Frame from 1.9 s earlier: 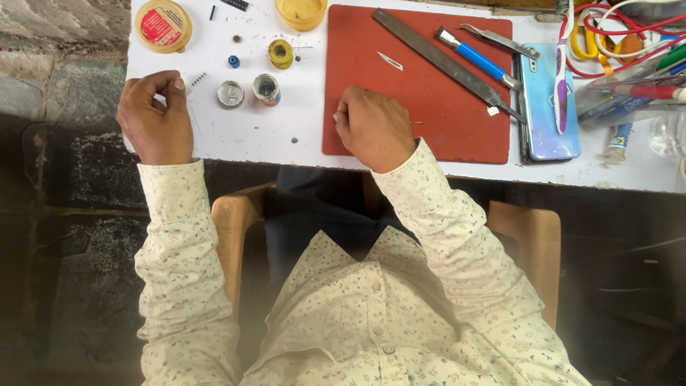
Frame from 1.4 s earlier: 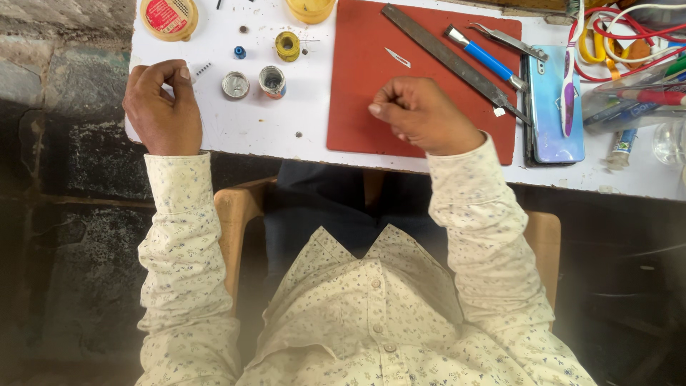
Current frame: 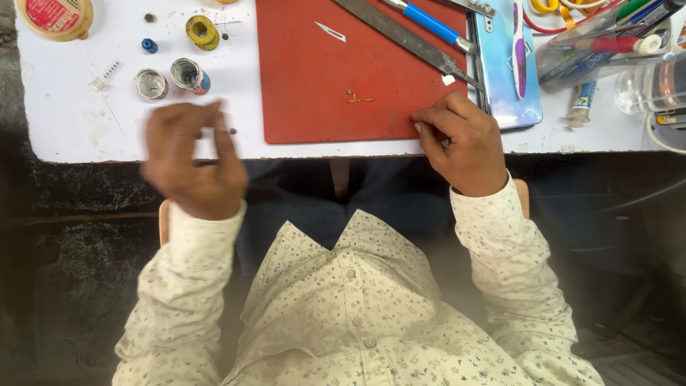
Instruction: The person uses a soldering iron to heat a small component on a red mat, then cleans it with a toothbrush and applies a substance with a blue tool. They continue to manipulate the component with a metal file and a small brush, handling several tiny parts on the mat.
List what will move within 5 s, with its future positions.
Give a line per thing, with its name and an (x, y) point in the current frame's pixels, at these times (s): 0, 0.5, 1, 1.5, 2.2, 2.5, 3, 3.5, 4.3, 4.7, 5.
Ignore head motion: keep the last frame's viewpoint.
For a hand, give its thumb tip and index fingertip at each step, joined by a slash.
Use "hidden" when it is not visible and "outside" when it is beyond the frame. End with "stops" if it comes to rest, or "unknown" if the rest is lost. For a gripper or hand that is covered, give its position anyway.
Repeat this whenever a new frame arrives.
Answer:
left hand: (214, 113)/(217, 105) (306, 104)/(307, 96) (309, 104)/(309, 100) (311, 106)/(311, 101) stops
right hand: (419, 122)/(418, 116) (416, 120)/(416, 117) (416, 124)/(413, 117) (415, 119)/(413, 113) (416, 124)/(413, 118) (413, 118)/(414, 114) (425, 106)/(415, 98) (428, 129)/(410, 112) (437, 134)/(412, 123) (441, 145)/(416, 128) (448, 133)/(441, 116)

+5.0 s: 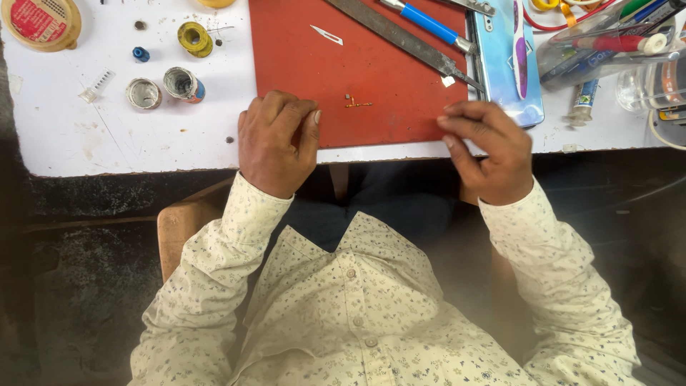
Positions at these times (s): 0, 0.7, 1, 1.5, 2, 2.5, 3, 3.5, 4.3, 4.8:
silver scalpel blade: (327, 34) (322, 33) (320, 36) (378, 45) (430, 136) (422, 133) stops
tiny copper flex cable component: (357, 104) (357, 104) (357, 104) (357, 104) (403, 127) hidden hidden hidden hidden hidden
left hand: (314, 114)/(314, 109) (318, 115)/(316, 110) (320, 116)/(316, 111) (320, 116)/(318, 112) (394, 127)/(383, 123) (394, 126)/(381, 121) (394, 125)/(383, 121) (394, 126)/(382, 122) (386, 128)/(384, 127) (385, 126)/(383, 127)
right hand: (448, 135)/(441, 119) (326, 37)/(341, 35) (327, 38)/(339, 35) (394, 63)/(397, 46) (438, 141)/(440, 140) (425, 140)/(426, 138) (426, 144)/(426, 139) (426, 139)/(428, 138) stops

